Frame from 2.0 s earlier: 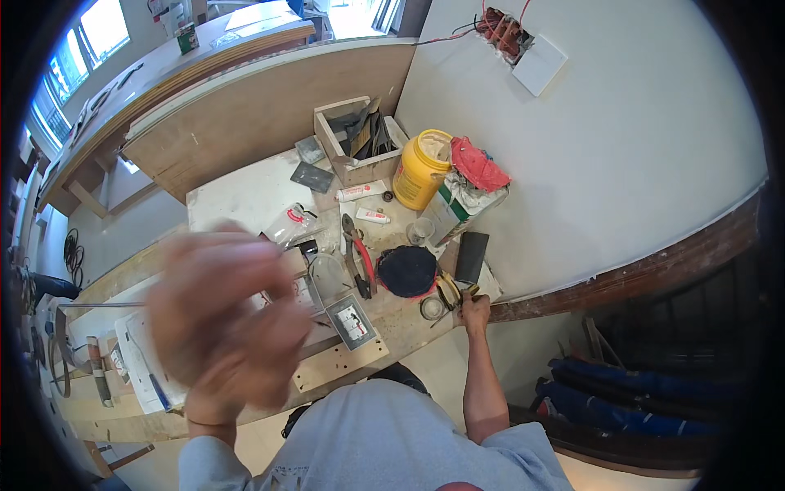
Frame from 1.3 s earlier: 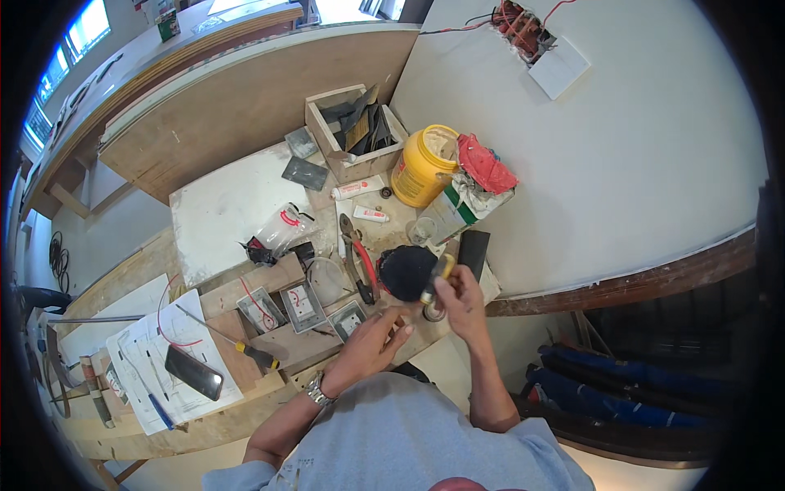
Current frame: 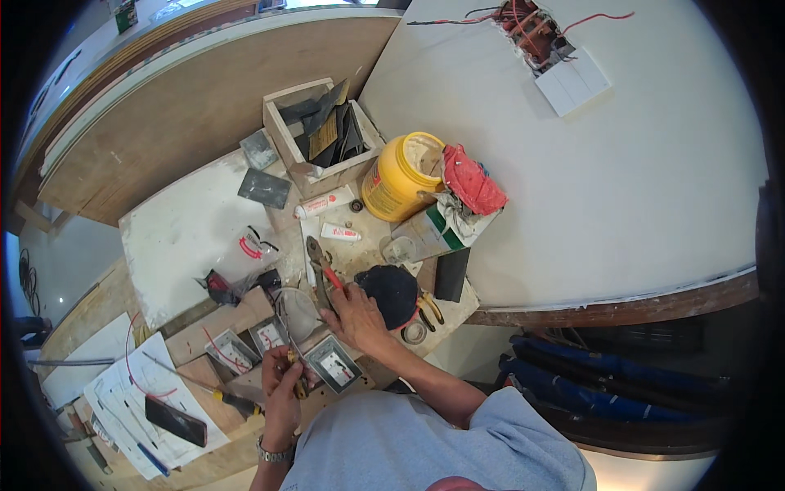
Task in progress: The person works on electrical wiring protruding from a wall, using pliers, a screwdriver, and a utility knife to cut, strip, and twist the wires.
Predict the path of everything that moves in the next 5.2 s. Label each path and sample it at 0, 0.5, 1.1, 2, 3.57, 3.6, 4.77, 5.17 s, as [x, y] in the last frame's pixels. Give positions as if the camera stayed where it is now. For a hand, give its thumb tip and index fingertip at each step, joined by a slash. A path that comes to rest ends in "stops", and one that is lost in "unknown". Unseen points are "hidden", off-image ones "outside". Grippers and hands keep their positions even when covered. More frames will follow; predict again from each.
small yellow and black screwdriver: [294, 365] [300, 324] [300, 334] [306, 354] [453, 98] [462, 85] hidden hidden
large red-handled pliers: [324, 273] [323, 271] [322, 271] [329, 282] [414, 297] [414, 295] [415, 269] [416, 266]
left hand: [297, 365]/[292, 351] [305, 336]/[299, 323] [306, 347]/[298, 332] [311, 364]/[308, 354] [441, 117]/[423, 109] [455, 99]/[435, 92] [516, 61]/[507, 58] [508, 62]/[498, 59]
right hand: [328, 314]/[339, 294] [321, 311]/[333, 291] [322, 308]/[333, 286] [339, 327]/[347, 310] [403, 341]/[405, 327] [402, 338]/[404, 322] [404, 311]/[409, 301] [405, 308]/[410, 299]

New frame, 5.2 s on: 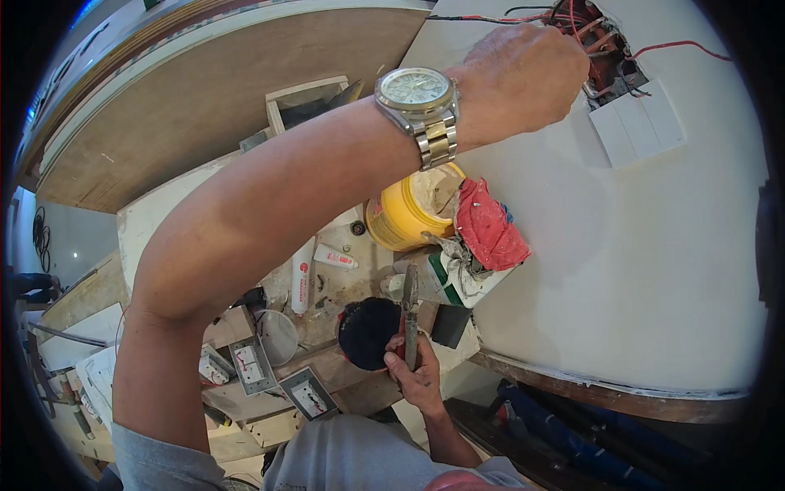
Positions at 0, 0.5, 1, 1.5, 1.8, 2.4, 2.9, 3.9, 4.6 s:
small yellow and black screwdriver: hidden hidden [586, 69] [577, 58] [576, 52] [575, 39] [600, 39] [548, 31] [355, 187]
large red-handled pliers: [408, 314] [406, 314] [407, 314] [412, 315] [409, 312] [419, 293] [414, 304] [432, 305] [357, 335]
left hand: [559, 85]/[545, 78] [556, 83]/[550, 75] [557, 72]/[543, 72] [562, 67]/[541, 63] [559, 62]/[542, 61] [567, 43]/[541, 36] [600, 33]/[589, 14] [542, 43]/[531, 23] [341, 213]/[345, 194]
right hand: [390, 355]/[397, 346] [387, 354]/[394, 345] [388, 354]/[395, 345] [391, 356]/[396, 345] [387, 355]/[393, 342] [387, 346]/[397, 328] [386, 355]/[394, 339] [403, 351]/[411, 337] [359, 364]/[368, 347]

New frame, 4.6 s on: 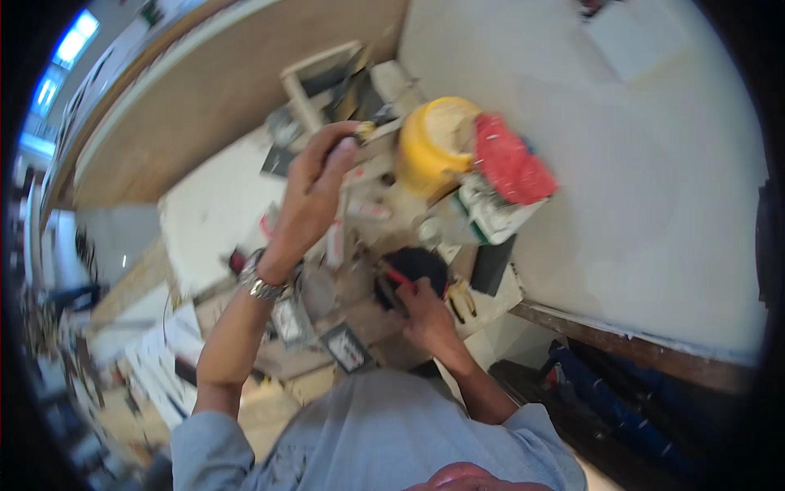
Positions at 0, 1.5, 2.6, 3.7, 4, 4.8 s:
small yellow and black screwdriver: [364, 130] outside outside outside outside outside
left hand: [353, 154]/[357, 138] [202, 216]/[188, 212] stops
right hand: [395, 314]/[404, 296] outside/[541, 6] outside outside outside outside

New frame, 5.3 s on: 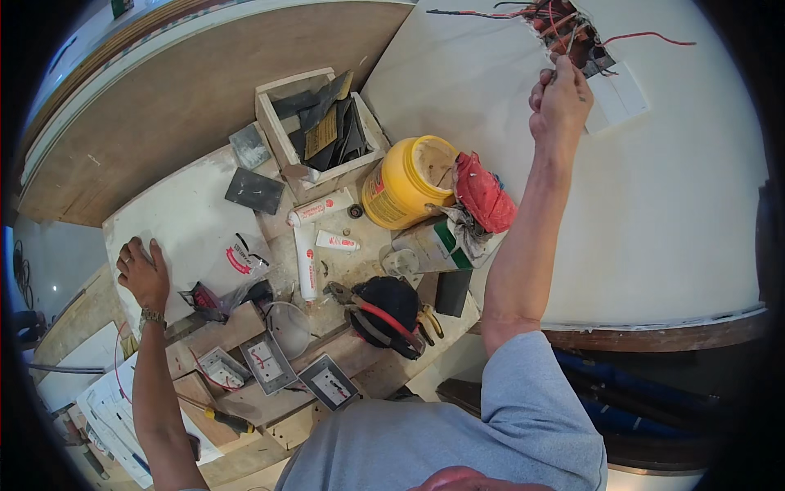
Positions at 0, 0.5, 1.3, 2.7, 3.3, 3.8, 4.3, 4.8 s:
small yellow and black screwdriver: [565, 56] [534, 33] [581, 57] [567, 57] [564, 50] [574, 45] [552, 43] [561, 45]
right hand: [562, 57]/[551, 59] [542, 25]/[539, 23] [574, 56]/[568, 64] [554, 52]/[556, 60] [560, 54]/[557, 56] [566, 41]/[567, 42] [537, 34]/[546, 43] [555, 42]/[563, 50]

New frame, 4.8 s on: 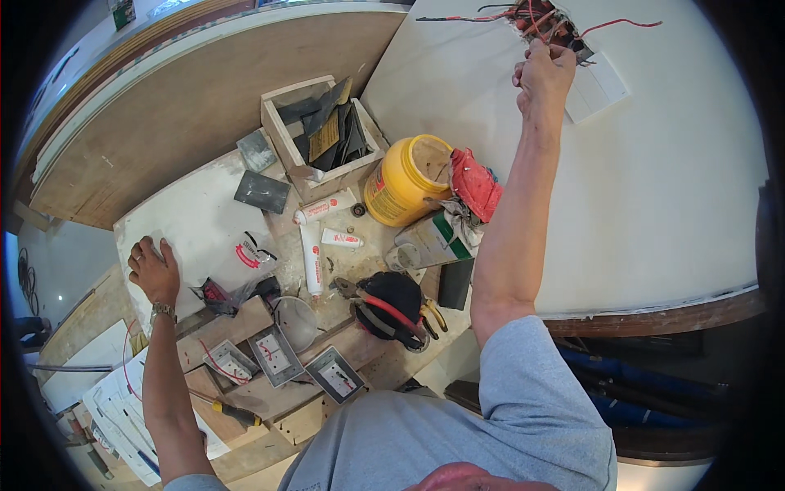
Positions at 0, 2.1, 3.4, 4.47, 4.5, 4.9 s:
small yellow and black screwdriver: [542, 42] hidden [569, 38] [601, 42] [600, 40] [565, 42]
right hand: [536, 39]/[545, 47] [544, 67]/[561, 57] [572, 42]/[577, 48] [602, 42]/[608, 44] [608, 42]/[613, 44] [562, 48]/[580, 49]

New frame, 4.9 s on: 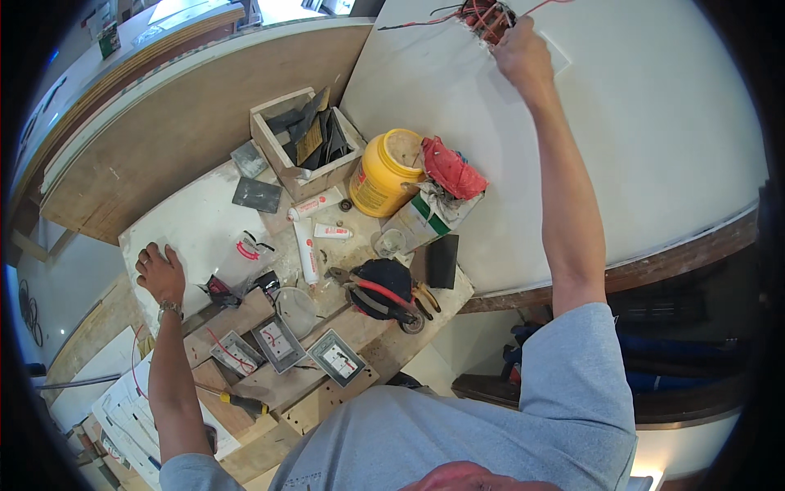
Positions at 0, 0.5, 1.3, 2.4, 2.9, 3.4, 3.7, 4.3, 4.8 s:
small yellow and black screwdriver: [510, 29] [544, 16] [510, 47] [487, 32] [470, 35] [502, 39] [501, 41] [489, 30] [479, 22]
right hand: [507, 35]/[525, 33] [546, 18]/[556, 22] [509, 51]/[520, 56] [490, 24]/[489, 21] [473, 21]/[475, 18] [503, 26]/[496, 30] [502, 25]/[491, 29] outside [478, 21]/[476, 27]

